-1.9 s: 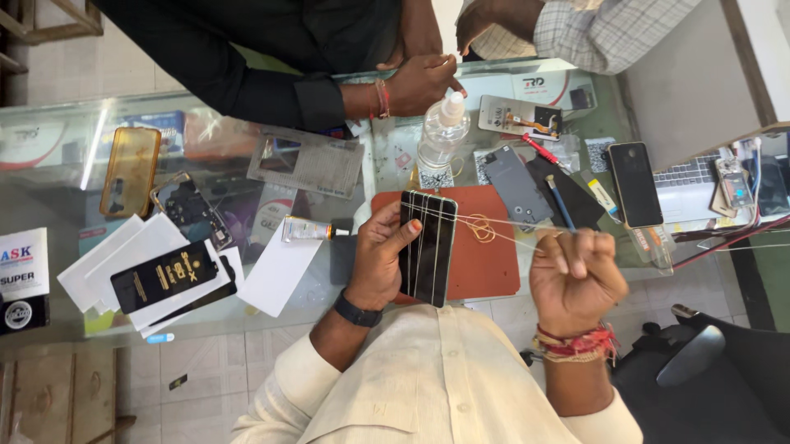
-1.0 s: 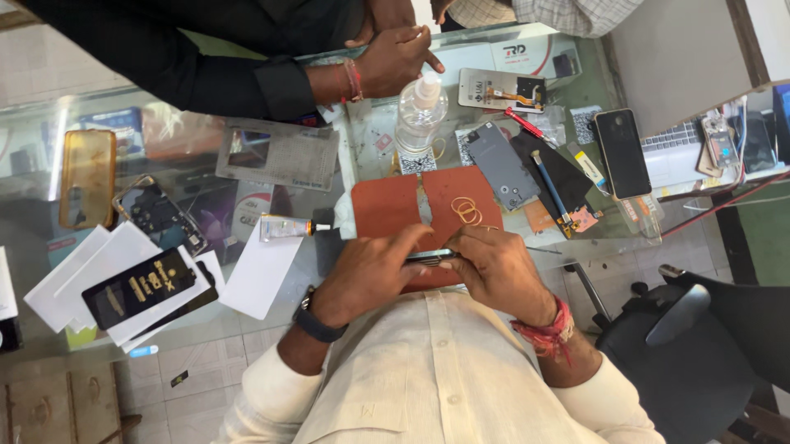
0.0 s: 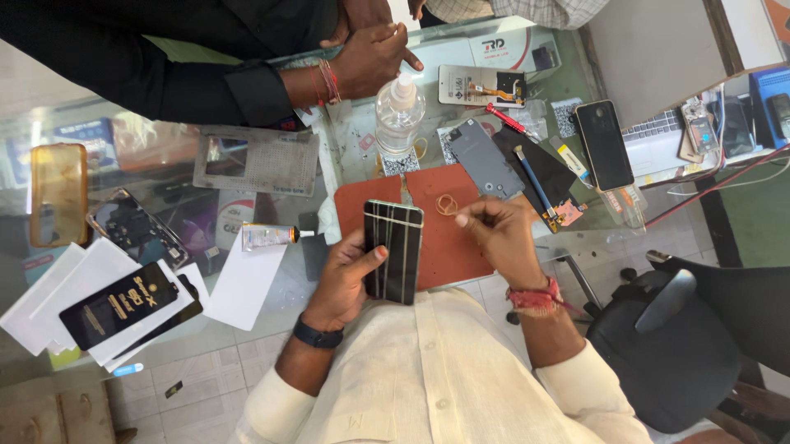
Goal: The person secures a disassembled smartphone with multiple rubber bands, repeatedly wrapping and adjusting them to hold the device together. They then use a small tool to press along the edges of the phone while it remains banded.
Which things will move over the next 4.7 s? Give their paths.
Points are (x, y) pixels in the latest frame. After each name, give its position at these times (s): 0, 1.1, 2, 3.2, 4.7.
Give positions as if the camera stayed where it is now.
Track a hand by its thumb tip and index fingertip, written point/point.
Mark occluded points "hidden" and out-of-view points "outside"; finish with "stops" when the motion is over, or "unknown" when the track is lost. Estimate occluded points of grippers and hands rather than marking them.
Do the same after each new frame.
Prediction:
black smartphone with open back: (393, 252) (412, 241) (387, 228) (393, 241) (414, 254)
yellow rubber band: (394, 220) (422, 208) (398, 194) (407, 210) hidden
yellow rubber band: (465, 216) (452, 229) (429, 243) (421, 263) (412, 251)
left hand: (384, 247)/(390, 235) (401, 237)/(413, 216) (380, 222)/(385, 216) (391, 234)/(393, 230) (413, 263)/(409, 244)
right hand: (458, 218)/(460, 217) (461, 227)/(454, 213) (467, 269)/(471, 261) (435, 310)/(427, 185) (428, 264)/(417, 220)

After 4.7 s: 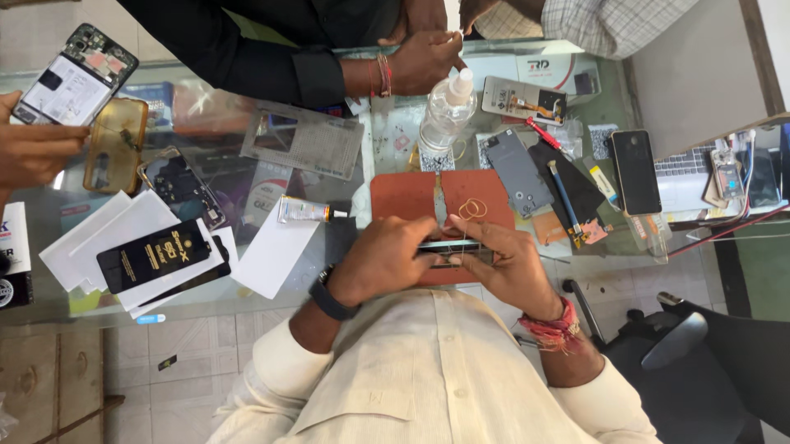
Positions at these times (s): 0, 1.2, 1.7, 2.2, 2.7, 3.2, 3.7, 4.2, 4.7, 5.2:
black smartphone with open back: (442, 249) (448, 235) (451, 230) (445, 227) (435, 253) (395, 234) (436, 238) (401, 220) (438, 228) (445, 269)
yellow rubber band: (447, 241) (452, 224) (456, 222) (447, 227) hidden hidden hidden hidden hidden hidden
yellow rubber band: (468, 212) (468, 212) (468, 212) (468, 212) (468, 212) (468, 212) (468, 235) (504, 228) (497, 239) (463, 258)
left hand: (441, 257)/(439, 239) (434, 228)/(440, 224) (440, 224)/(441, 198) (435, 230)/(430, 207) (414, 244)/(433, 240) (389, 225)/(399, 211) (428, 224)/(443, 214) (396, 208)/(411, 200) (432, 220)/(444, 208) (450, 265)/(458, 248)
right hand: (453, 261)/(449, 217) (476, 241)/(482, 235) (481, 237)/(486, 231) (453, 250)/(459, 244) (456, 264)/(446, 253) (480, 216)/(485, 212) (464, 239)/(468, 241) (658, 235)/(635, 259) (495, 238)/(487, 219) (451, 299)/(454, 229)

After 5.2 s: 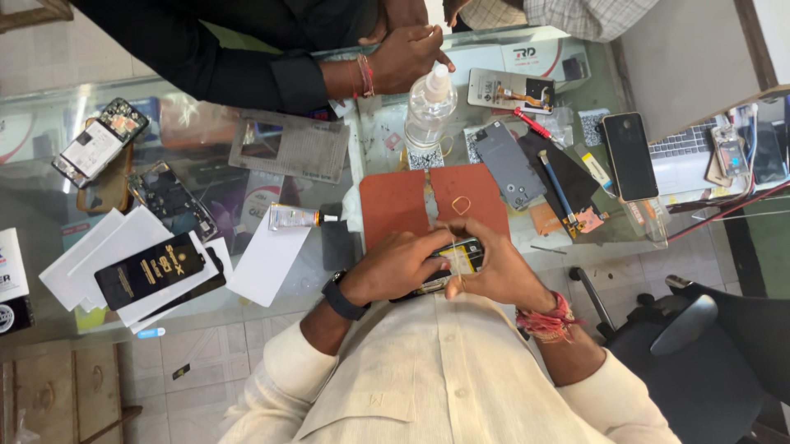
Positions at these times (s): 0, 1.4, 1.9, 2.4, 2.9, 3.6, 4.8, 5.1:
black smartphone with open back: (438, 266) (434, 263) (428, 252) (422, 262) (394, 244) (435, 238) (446, 272) (451, 268)
yellow rubber band: (454, 255) (449, 235) hidden hidden hidden hidden hidden hidden
yellow rubber band: (460, 205) (460, 205) (460, 205) (460, 205) (464, 207) hidden (443, 235) (441, 224)
left hand: (443, 263)/(450, 245) (435, 262)/(440, 244) (432, 239)/(436, 227) (430, 252)/(429, 234) (379, 241)/(386, 237) (420, 235)/(433, 218) (443, 274)/(438, 267) (430, 269)/(426, 265)
right hand: (445, 297)/(445, 226) (477, 248)/(446, 223) (459, 262)/(469, 225) (451, 257)/(453, 240) (465, 214)/(463, 206) (459, 237)/(447, 222) (452, 285)/(426, 213) (500, 252)/(447, 205)

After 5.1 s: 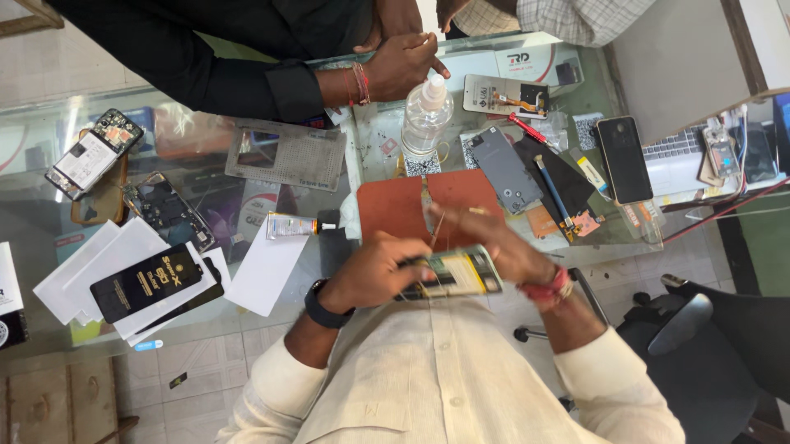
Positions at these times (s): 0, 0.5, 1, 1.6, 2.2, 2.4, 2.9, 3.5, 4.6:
black smartphone with open back: (447, 274) (380, 222) (426, 246) (433, 261) (437, 232) (443, 242) (419, 233) (399, 220) (356, 199)
yellow rubber band: hidden hidden hidden hidden hidden hidden (414, 193) (380, 185) (314, 168)
yellow rubber band: hidden hidden hidden hidden hidden hidden (417, 214) (391, 203) (344, 187)
yellow rubber band: (436, 232) (459, 219) hidden hidden hidden hidden hidden hidden hidden
left hand: (426, 275)/(422, 271) (366, 218)/(376, 206) (410, 250)/(402, 241) (416, 261)/(412, 255) (418, 237)/(419, 227) (391, 237)/(391, 194) (379, 204)/(429, 203) (364, 204)/(395, 188) (330, 210)/(326, 173)
right hand: (495, 258)/(442, 211) (542, 232)/(519, 186) (446, 290)/(453, 202) (440, 269)/(431, 252) (448, 246)/(449, 225) (464, 247)/(462, 237) (449, 245)/(439, 242) (437, 263)/(442, 243) (414, 248)/(416, 233)

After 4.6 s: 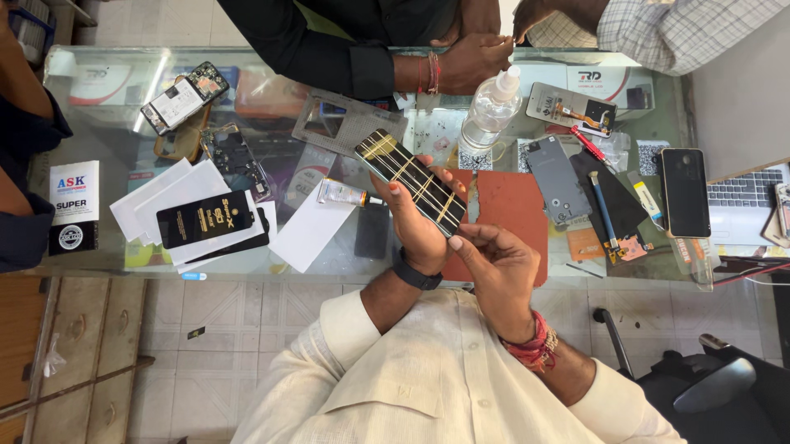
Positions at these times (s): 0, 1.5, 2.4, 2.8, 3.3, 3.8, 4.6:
black smartphone with open back: (411, 183) (420, 197) (414, 189) (422, 216) (463, 243) (470, 260) (466, 252)
yellow rubber band: (379, 147) (395, 162) (387, 153) (377, 197) hidden hidden (481, 225)
yellow rubber band: (402, 169) (413, 179) (405, 174) (408, 210) hidden hidden hidden
left hand: (387, 186)/(387, 154) (392, 182)/(441, 178) (391, 181)/(439, 167) (383, 240)/(387, 166) (450, 261)/(443, 245) (457, 249)/(461, 249) (453, 233)/(463, 208)
right hand: (456, 240)/(461, 227) (449, 240)/(469, 215) (456, 242)/(473, 214) (474, 243)/(480, 222) (505, 243)/(506, 221) (512, 244)/(505, 225) (506, 236)/(517, 216)

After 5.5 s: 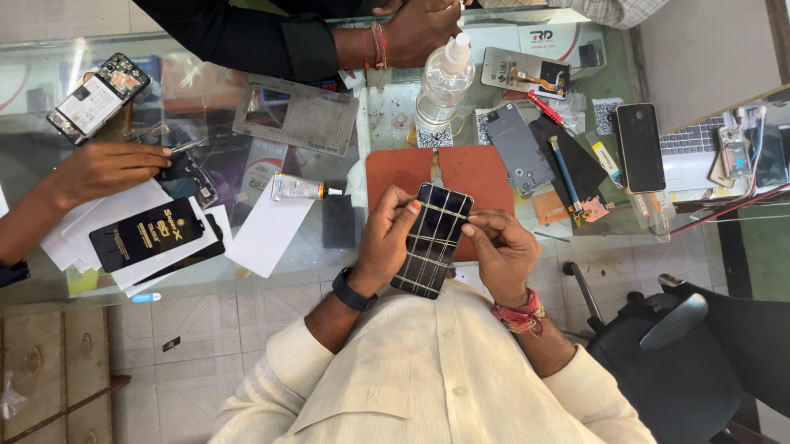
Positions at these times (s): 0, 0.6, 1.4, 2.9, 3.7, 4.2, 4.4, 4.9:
black smartphone with open back: (432, 241) (431, 248) (430, 246) (425, 227) (416, 231) (440, 239) (420, 227) (425, 226)
yellow rubber band: (443, 211) (441, 227) (438, 230) (430, 210) (454, 214) (456, 220) (457, 222) hidden
left hand: (415, 203)/(418, 208) (415, 214)/(412, 224) (407, 225)/(409, 235) (416, 187)/(431, 177) (421, 197)/(431, 197) (452, 232)/(441, 226) (425, 202)/(426, 196) (429, 209)/(429, 200)
right hand: (467, 227)/(474, 220) (465, 234)/(470, 231) (463, 237)/(468, 234) (453, 195)/(459, 195) (481, 211)/(470, 193) (441, 263)/(445, 221) (482, 239)/(484, 253) (516, 255)/(511, 168)

